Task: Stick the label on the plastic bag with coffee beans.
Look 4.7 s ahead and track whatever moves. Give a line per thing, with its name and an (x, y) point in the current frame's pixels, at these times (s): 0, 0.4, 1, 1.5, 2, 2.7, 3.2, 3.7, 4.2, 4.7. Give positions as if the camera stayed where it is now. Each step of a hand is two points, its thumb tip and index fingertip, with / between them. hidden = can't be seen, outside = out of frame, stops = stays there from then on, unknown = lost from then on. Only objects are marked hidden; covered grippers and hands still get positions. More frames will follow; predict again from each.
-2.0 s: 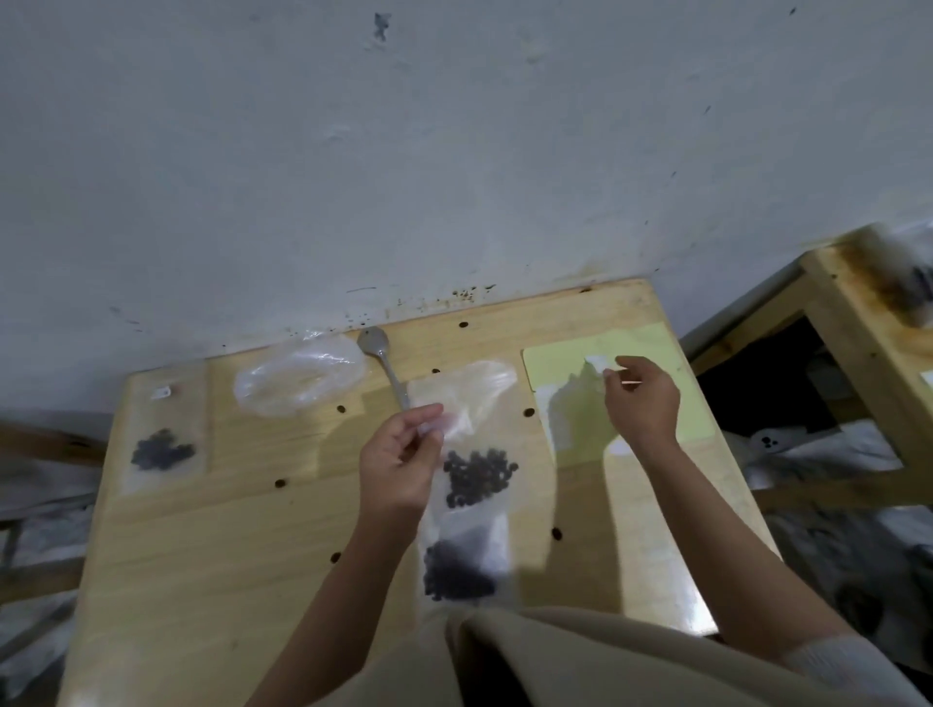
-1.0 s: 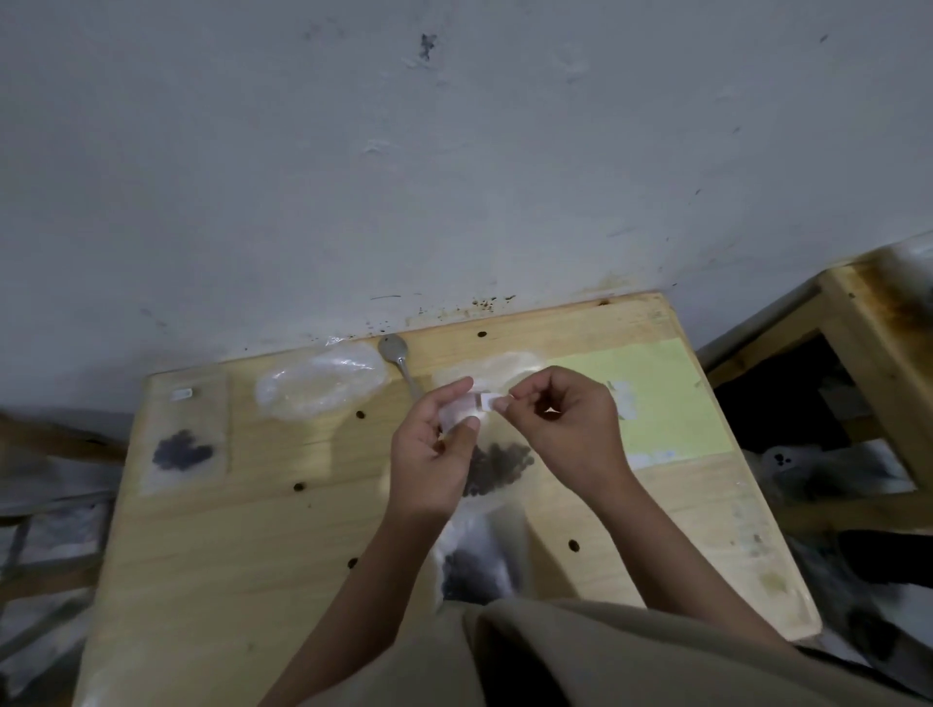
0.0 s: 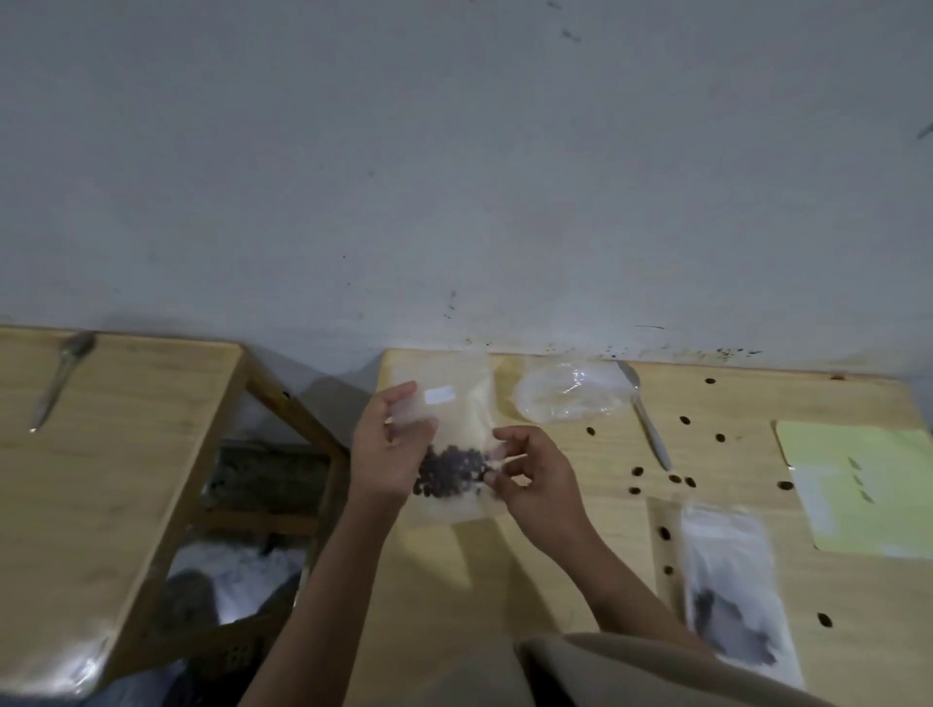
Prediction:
clear pouch of coffee beans: (446, 437) (421, 406) stops
clear pouch of coffee beans: (736, 601) (736, 601) (736, 601) (719, 598) (798, 520) (804, 492) (823, 510) (729, 521) (621, 523) (580, 528)
small white label: (439, 395) (417, 375) stops
small white label: hidden hidden hidden hidden (901, 468) (882, 446) (832, 472) (737, 480) (633, 474) (582, 475)
left hand: (430, 416)/(417, 387) (412, 445)/(395, 426) (517, 465)/(512, 439) (704, 568)/(681, 531) (769, 486)/(779, 456) (781, 465)/(789, 435) (800, 478)/(814, 444) (729, 487)/(714, 465) (620, 485)/(608, 464) (581, 486)/(565, 469)
right hand: (486, 478)/(493, 437) (443, 426)/(451, 400) (583, 483)/(586, 464) (763, 582)/(768, 572) (870, 493)/(867, 494) (895, 449)/(888, 452) (840, 455)/(857, 461) (759, 478)/(772, 482) (648, 485)/(667, 492) (601, 484)/(598, 470)

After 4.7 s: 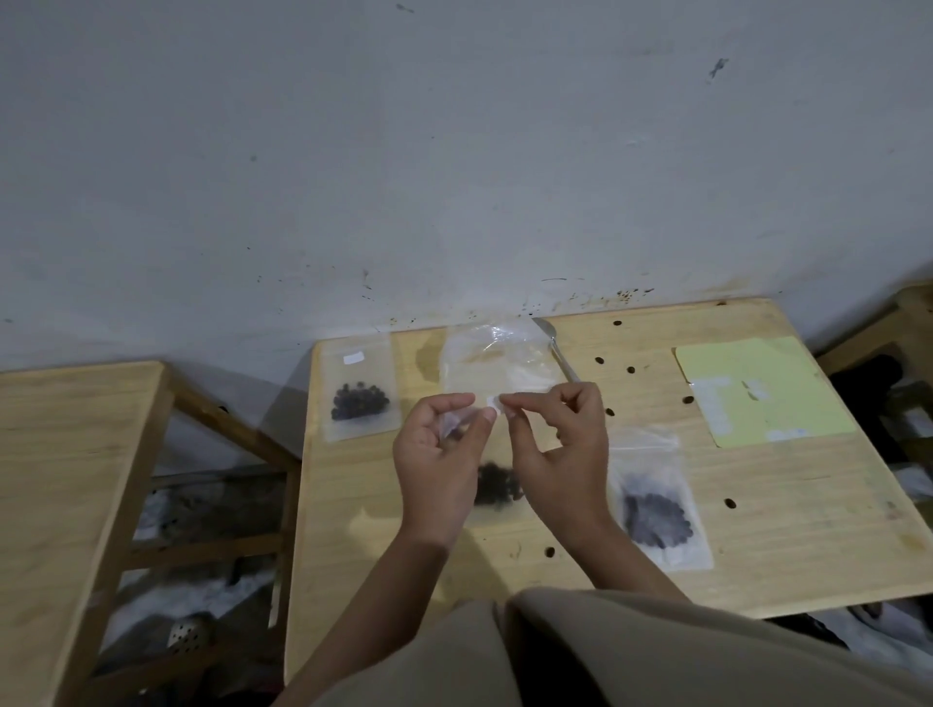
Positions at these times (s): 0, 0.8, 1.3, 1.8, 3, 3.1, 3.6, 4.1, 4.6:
clear pouch of coffee beans: (497, 449) (371, 392) (355, 382) stops
clear pouch of coffee beans: (656, 501) (656, 501) (656, 501) (656, 501) (685, 439) (685, 428) (692, 403) (725, 401) (700, 423)
small white label: (493, 404) (376, 350) (353, 349) stops
small white label: hidden hidden hidden hidden (781, 383) (781, 383) (762, 379) (748, 362) (701, 387)
left hand: (492, 411)/(475, 399) (356, 413)/(335, 386) (345, 407)/(328, 401) (526, 447)/(510, 427) (665, 423)/(674, 394) (661, 412)/(673, 382) (673, 383)/(678, 361) (717, 382)/(723, 348) (697, 390)/(694, 378)
right hand: (509, 407)/(504, 394) (392, 398)/(393, 368) (372, 388)/(388, 362) (599, 454)/(607, 436) (721, 429)/(718, 431) (744, 412)/(737, 413) (762, 384)/(757, 387) (739, 364)/(756, 371) (704, 383)/(726, 387)

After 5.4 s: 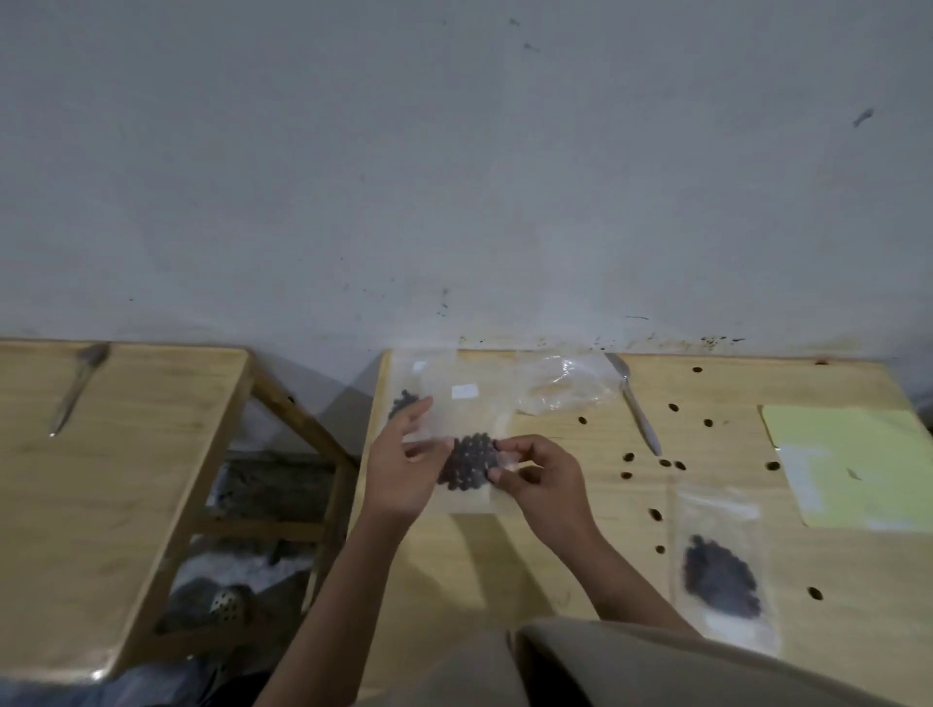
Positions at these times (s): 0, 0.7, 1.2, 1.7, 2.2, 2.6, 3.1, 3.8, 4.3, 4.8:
clear pouch of coffee beans: (466, 437) (416, 391) (416, 395) (416, 395) (416, 395) (416, 395) (416, 395) (416, 395) (416, 395) hidden
clear pouch of coffee beans: (723, 567) (723, 567) (723, 567) (708, 547) (778, 492) (792, 479) (827, 488) (705, 505) (483, 463) (416, 394)
small white label: (464, 391) (415, 361) (417, 362) (417, 362) (417, 362) (417, 362) (417, 362) (417, 362) (417, 362) hidden
small white label: (856, 474) (856, 474) (856, 474) (856, 474) (864, 481) (837, 468) (802, 440) (694, 455) (476, 406) (413, 359)
left hand: (448, 437)/(430, 396) (411, 414)/(391, 387) (622, 520)/(608, 487) (700, 550)/(684, 523) (742, 489)/(761, 446) (766, 464)/(782, 430) (816, 472)/(818, 430) (698, 461)/(692, 451) (465, 418)/(456, 399) (404, 413)/(388, 392)
right hand: (489, 475)/(496, 453) (444, 409)/(454, 390) (716, 550)/(725, 534) (744, 556)/(753, 541) (884, 482)/(883, 475) (864, 471)/(859, 472) (832, 435)/(849, 445) (730, 453)/(758, 459) (502, 489)/(514, 447) (429, 400)/(446, 380)

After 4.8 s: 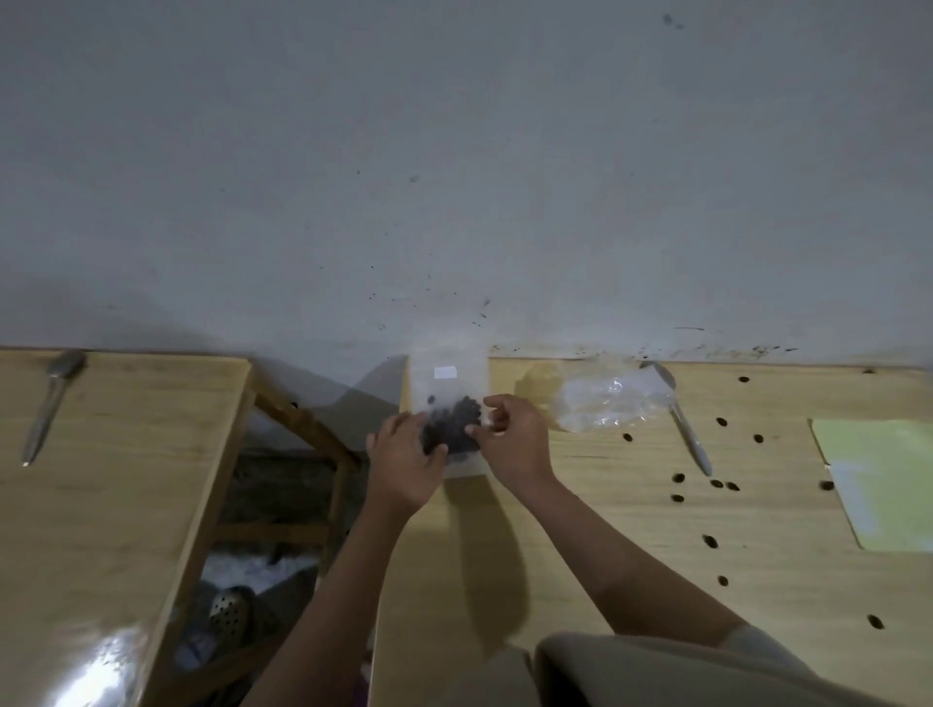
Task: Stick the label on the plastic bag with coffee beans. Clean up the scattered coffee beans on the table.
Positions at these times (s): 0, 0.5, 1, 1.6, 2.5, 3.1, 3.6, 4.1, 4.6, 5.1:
coffee bean: (575, 501) (575, 501) (575, 501) (575, 501) (575, 501) (575, 501) (612, 502) hidden hidden hidden
coffee bean: (627, 437) (627, 437) (627, 437) (627, 437) (627, 437) (627, 437) (627, 437) (627, 437) (650, 444) hidden
left hand: (441, 437)/(420, 411) (508, 537)/(480, 493) (545, 608)/(511, 546) (543, 607)/(513, 544) (544, 607)/(512, 543) (544, 608)/(513, 542) (546, 607)/(514, 545) (592, 508)/(555, 460) stops
right hand: (470, 422)/(485, 398) (557, 523)/(558, 498) (637, 675)/(666, 649) (665, 633)/(666, 625) (650, 597)/(651, 598) (588, 521)/(592, 497) (604, 505)/(605, 514) (637, 450)/(639, 460) (646, 440)/(641, 451) (707, 493)/(702, 527)

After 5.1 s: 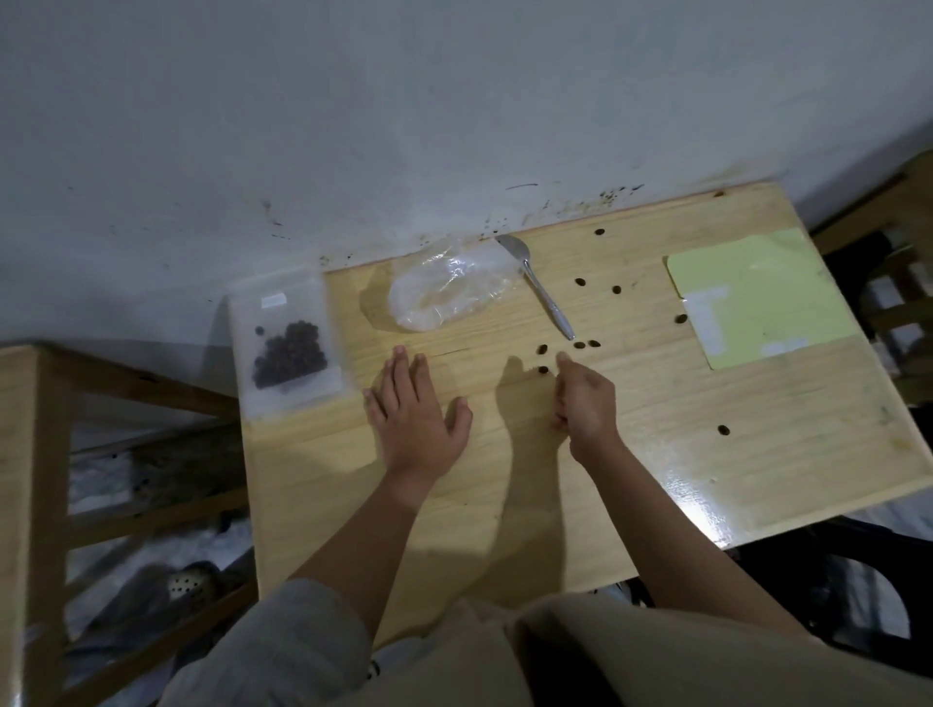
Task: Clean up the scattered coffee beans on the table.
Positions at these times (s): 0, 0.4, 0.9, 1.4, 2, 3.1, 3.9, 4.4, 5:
coffee bean: (590, 435) (590, 435) (590, 435) (590, 435) (590, 435) (590, 435) (630, 436) hidden hidden
left hand: (460, 401)/(419, 366) (459, 403)/(419, 365) (458, 402)/(419, 364) (459, 402)/(419, 364) (459, 402)/(418, 366) (458, 401)/(416, 362) (476, 421)/(442, 381) (587, 436)/(561, 400) (592, 433)/(562, 399)
right hand: (562, 358)/(558, 393) (543, 364)/(546, 365) (547, 340)/(546, 360) (557, 347)/(554, 359) (583, 398)/(587, 391) (625, 469)/(603, 460) (628, 431)/(620, 441) (751, 440)/(727, 465) (750, 433)/(734, 434)

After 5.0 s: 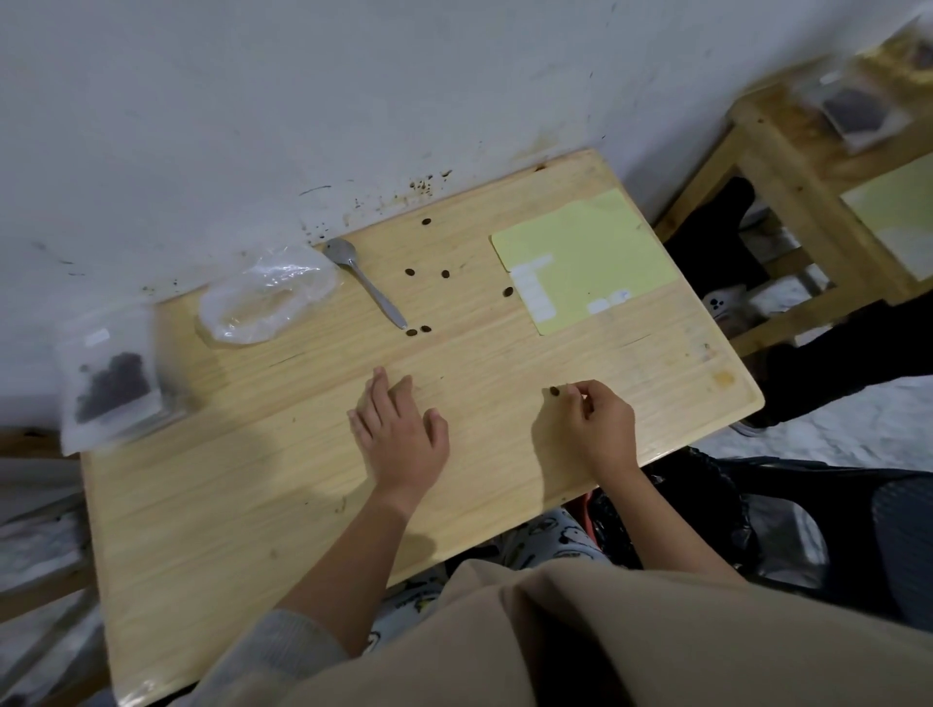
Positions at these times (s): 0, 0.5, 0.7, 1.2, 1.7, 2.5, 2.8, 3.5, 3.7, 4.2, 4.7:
left hand: (430, 414)/(404, 387) (430, 407)/(395, 382) (417, 390)/(368, 368) (418, 388)/(361, 360) (416, 385)/(358, 355) (416, 385)/(357, 354) (416, 385)/(359, 353) (416, 386)/(359, 356) (417, 387)/(361, 358) (417, 386)/(361, 360) (423, 373)/(368, 357)
right hand: (573, 389)/(565, 393) (547, 375)/(542, 386) (512, 352)/(511, 374) (477, 334)/(471, 341) (426, 329)/(421, 318) (424, 321)/(415, 333) (412, 325)/(416, 330) (431, 324)/(436, 339) (438, 332)/(442, 345) (460, 327)/(465, 351) (511, 290)/(510, 289)

